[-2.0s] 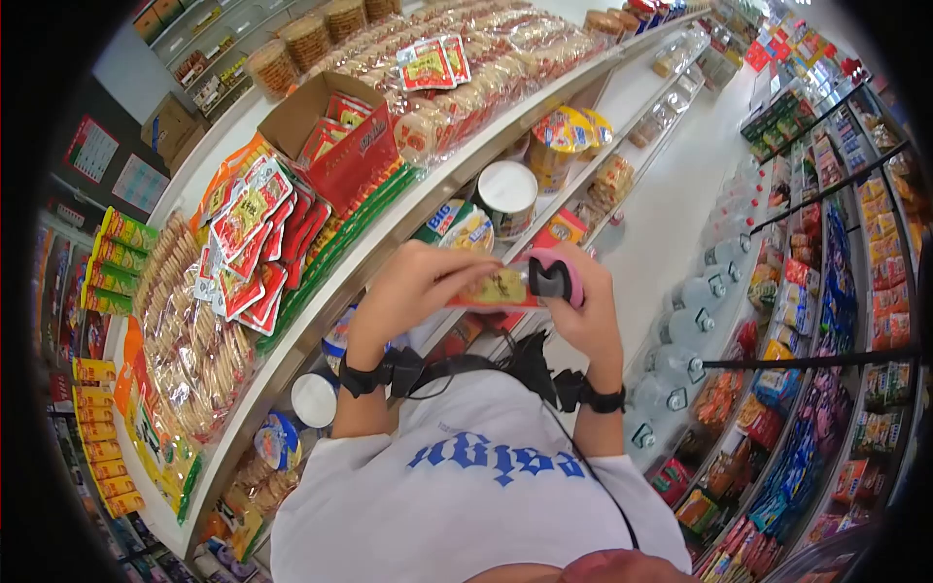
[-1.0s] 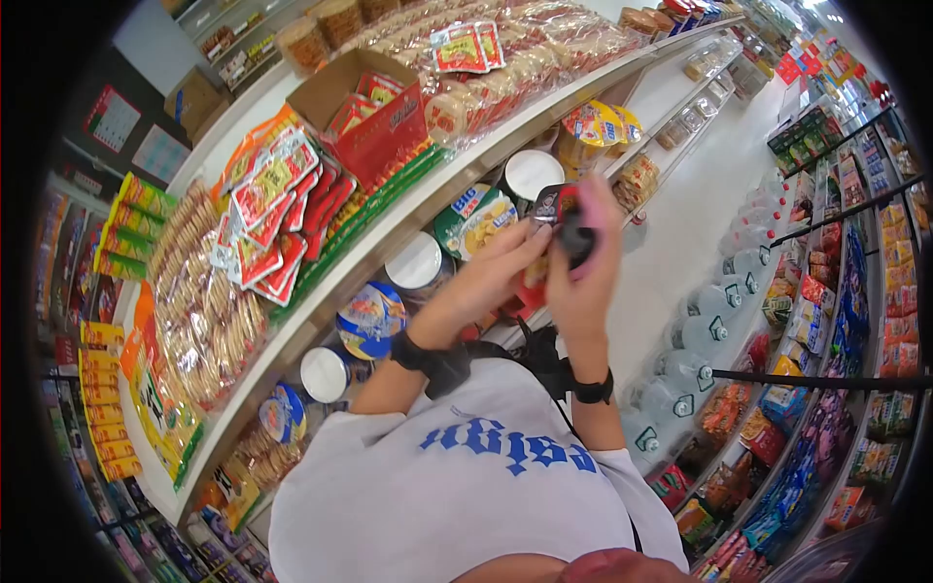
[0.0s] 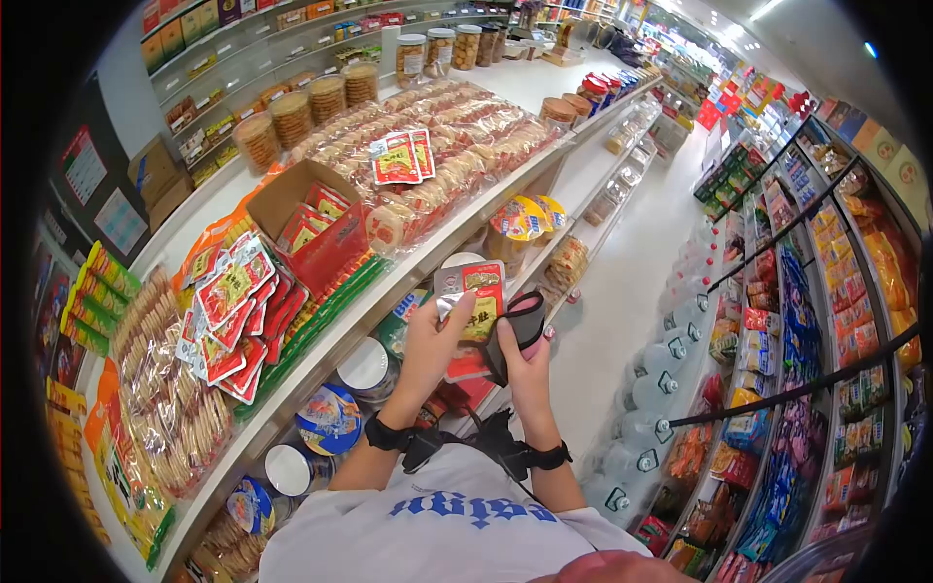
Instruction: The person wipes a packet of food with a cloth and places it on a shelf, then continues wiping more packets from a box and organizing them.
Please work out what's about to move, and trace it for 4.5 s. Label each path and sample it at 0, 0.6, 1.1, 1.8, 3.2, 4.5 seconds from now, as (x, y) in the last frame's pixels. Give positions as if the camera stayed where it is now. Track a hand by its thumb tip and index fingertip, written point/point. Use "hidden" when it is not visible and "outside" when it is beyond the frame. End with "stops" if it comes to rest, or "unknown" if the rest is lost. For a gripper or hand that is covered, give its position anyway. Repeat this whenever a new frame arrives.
pink and black cloth: (520, 329) (527, 315) (547, 312) (514, 322) (537, 316) (525, 342)
red and yellow snack packet: (474, 300) (465, 311) (430, 305) (454, 323) (479, 325) (239, 275)
left hand: (471, 298)/(480, 303) (463, 302)/(467, 301) (408, 275)/(423, 253) (415, 286)/(437, 290) (462, 347)/(464, 325) (253, 279)/(245, 271)
right hand: (503, 322)/(498, 321) (496, 317)/(498, 307) (532, 307)/(528, 294) (497, 331)/(488, 321) (531, 309)/(521, 300) (534, 323)/(524, 318)

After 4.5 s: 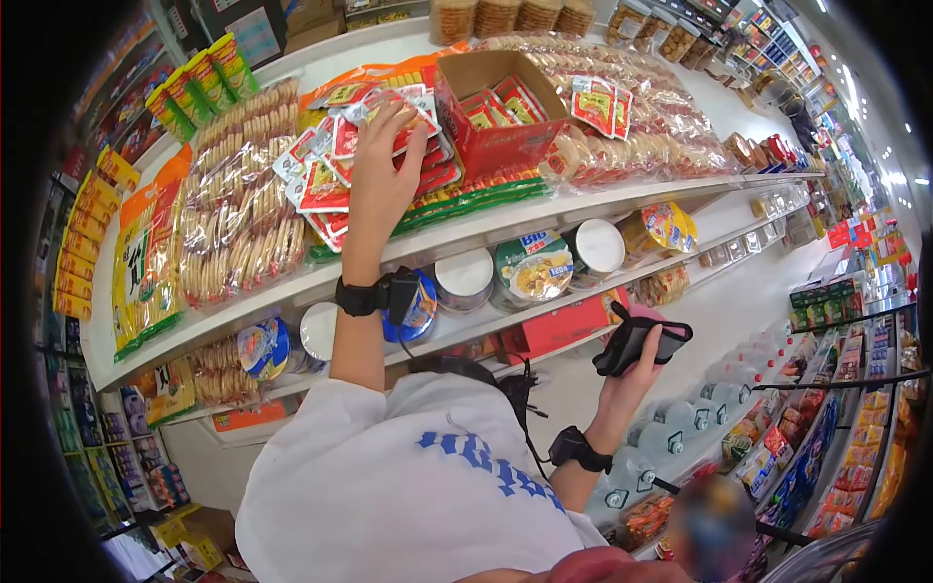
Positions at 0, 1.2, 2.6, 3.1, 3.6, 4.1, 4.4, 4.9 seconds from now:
pink and black cloth: (640, 341) (627, 346) (608, 299) (589, 285) (621, 277) (636, 307) (628, 318) (605, 280)
red and yellow snack packet: hidden hidden (590, 251) (586, 272) (587, 296) (576, 258) (610, 287) (579, 321)
left hand: (422, 130)/(413, 117) (518, 127)/(513, 115) (558, 257)/(569, 211) (560, 240)/(598, 261) (578, 264)/(588, 284) (553, 223)/(572, 230) (595, 248)/(583, 208) (566, 238)/(619, 258)
right hand: (659, 329)/(650, 319) (645, 332)/(638, 324) (593, 286)/(611, 264) (568, 298)/(618, 249) (605, 278)/(622, 253) (656, 303)/(637, 282) (615, 303)/(633, 288) (585, 300)/(623, 253)

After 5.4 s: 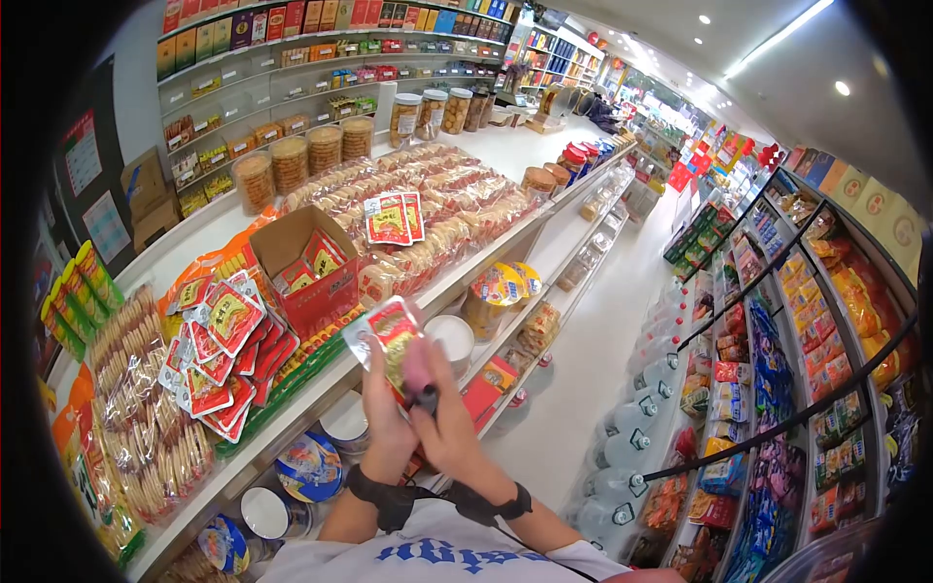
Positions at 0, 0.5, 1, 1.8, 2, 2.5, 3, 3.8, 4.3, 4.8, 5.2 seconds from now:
pink and black cloth: (420, 377) (457, 380) (486, 353) (532, 348) (509, 373) (483, 365) (472, 359) (486, 314) (442, 299) (373, 353) (296, 406)
red and yellow snack packet: (391, 343) (439, 373) (491, 414) (503, 332) (458, 320) (193, 361) stops
red and yellow snack packet: hidden hidden hidden hidden hidden hidden hidden hidden (379, 203) (331, 335) (279, 382)
left hand: (368, 341)/(399, 323) (425, 350)/(428, 329) (491, 371)/(495, 375) (513, 363)/(477, 332) (465, 359)/(419, 336) (199, 381)/(179, 372) (306, 244)/(303, 236) (338, 263)/(304, 269) (345, 211)/(322, 202) (336, 345)/(308, 328) (279, 405)/(278, 375)
right hand: (416, 400)/(427, 348) (452, 414)/(456, 357) (491, 363)/(486, 330) (516, 360)/(501, 359) (510, 393)/(491, 365) (473, 360)/(470, 357) (469, 348)/(459, 357) (487, 302)/(473, 309) (461, 296)/(438, 291) (367, 353)/(353, 339) (305, 409)/(290, 361)

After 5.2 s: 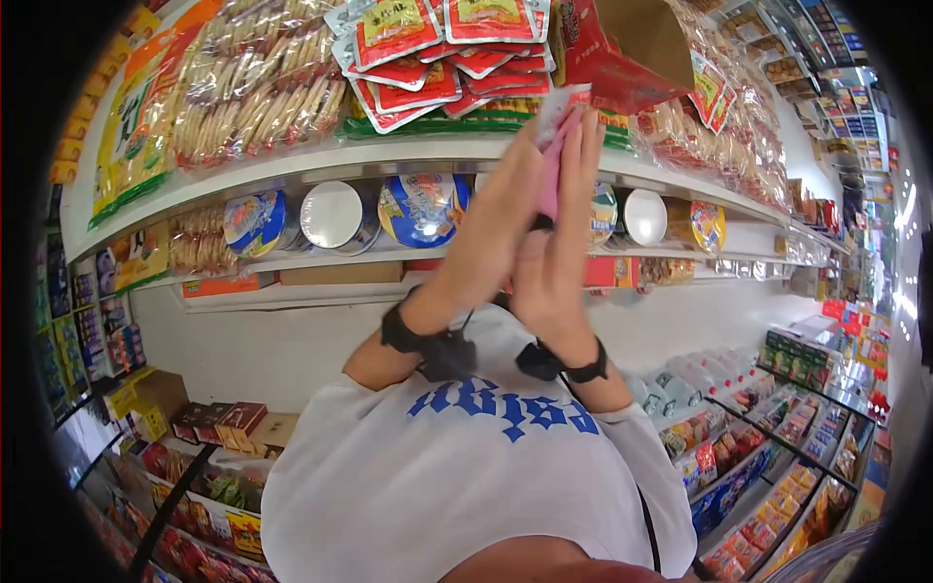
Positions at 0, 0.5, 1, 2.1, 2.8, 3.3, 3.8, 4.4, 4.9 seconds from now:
pink and black cloth: (551, 178) (499, 166) (537, 185) (700, 247) (726, 292) (721, 299) (714, 297) (728, 255) (742, 236)
red and yellow snack packet: (555, 131) (512, 146) (469, 163) (658, 170) (401, 25) (384, 24) stops
red and yellow snack packet: hidden hidden hidden hidden hidden hidden (632, 31) (706, 228) (703, 205)
left hand: (533, 158)/(536, 115) (501, 219)/(518, 214) (434, 150)/(357, 85) (708, 208)/(700, 171) outside (599, 49)/(581, 39) (625, 42)/(609, 33) (727, 210)/(715, 195) (711, 188)/(707, 179)
right hand: (563, 194)/(595, 127) (465, 214)/(440, 157) (494, 187)/(509, 150) (690, 238)/(684, 221) (733, 281)/(719, 269) (732, 290)/(720, 278) (724, 288)/(710, 273) (726, 240)/(713, 227) (702, 242)/(762, 208)

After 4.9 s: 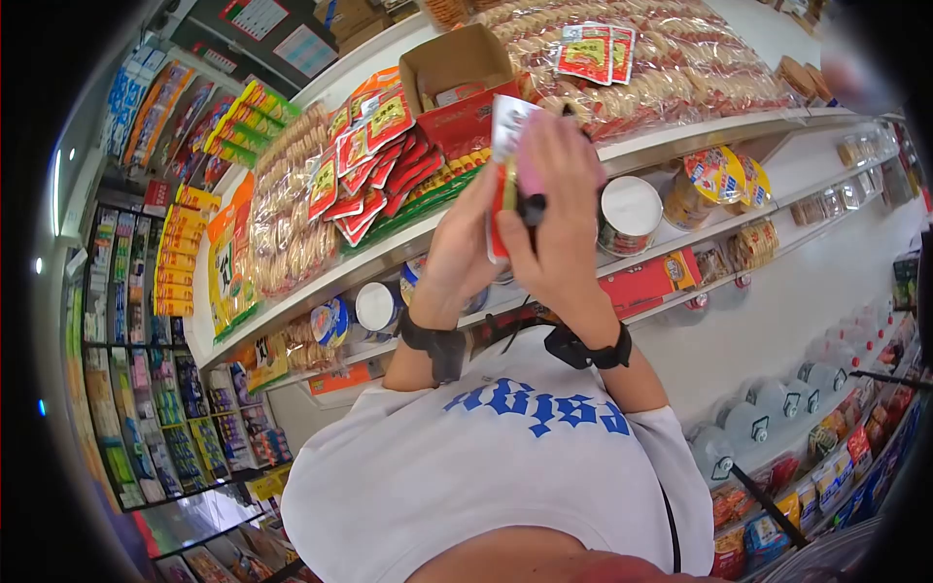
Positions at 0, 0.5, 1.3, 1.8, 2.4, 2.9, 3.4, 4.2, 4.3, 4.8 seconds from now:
pink and black cloth: (548, 171) (545, 150) (559, 208) (584, 227) (520, 211) (540, 174) (518, 212) (579, 228) stops
red and yellow snack packet: (509, 175) (505, 177) (500, 140) (561, 174) (521, 130) (578, 155) (512, 119) (328, 125) (342, 132) hidden
left hand: (473, 163)/(515, 148) (442, 135)/(524, 128) (459, 130)/(487, 113) (556, 147)/(550, 115) (449, 132)/(552, 123) (497, 180)/(547, 139) (439, 125)/(507, 82) (331, 134)/(313, 128) (339, 147)/(316, 142) (479, 86)/(480, 73)
right hand: (503, 208)/(536, 130) (501, 196)/(500, 137) (543, 203)/(578, 165) (592, 204)/(603, 170) (492, 263)/(512, 179) (508, 214)/(527, 129) (488, 245)/(538, 147) (583, 201)/(582, 201) (590, 201)/(587, 204) (589, 208)/(585, 211)

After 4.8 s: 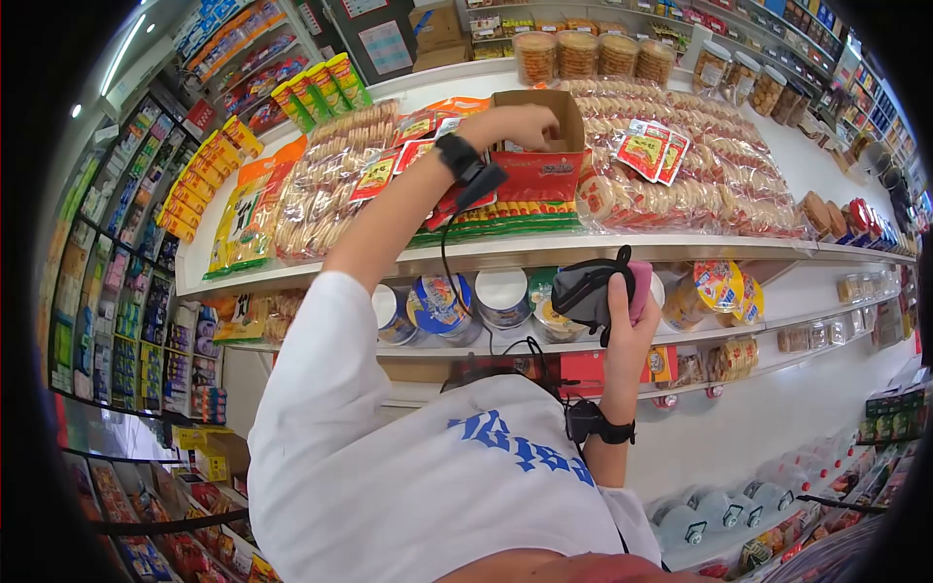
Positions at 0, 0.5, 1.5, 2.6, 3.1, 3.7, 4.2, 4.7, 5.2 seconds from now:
pink and black cloth: (601, 294) (630, 306) (627, 311) (566, 289) (471, 252) (506, 209) (514, 234) (543, 261) (580, 279)
red and yellow snack packet: hidden hidden hidden (477, 267) (452, 259) (460, 223) (490, 203) (500, 205) (366, 108)
left hand: (549, 147)/(553, 135) (550, 160)/(555, 152) (546, 150)/(549, 134) (458, 221)/(489, 201) (430, 206)/(490, 193) (463, 190)/(484, 166) (505, 217)/(499, 177) (473, 177)/(514, 176) (380, 120)/(372, 122)
right hand: (617, 276)/(610, 279) (651, 292)/(643, 294) (646, 300)/(640, 291) (547, 278)/(547, 273) (456, 288)/(455, 235) (497, 222)/(513, 183) (505, 247)/(516, 199) (526, 254)/(546, 222) (571, 263)/(580, 259)

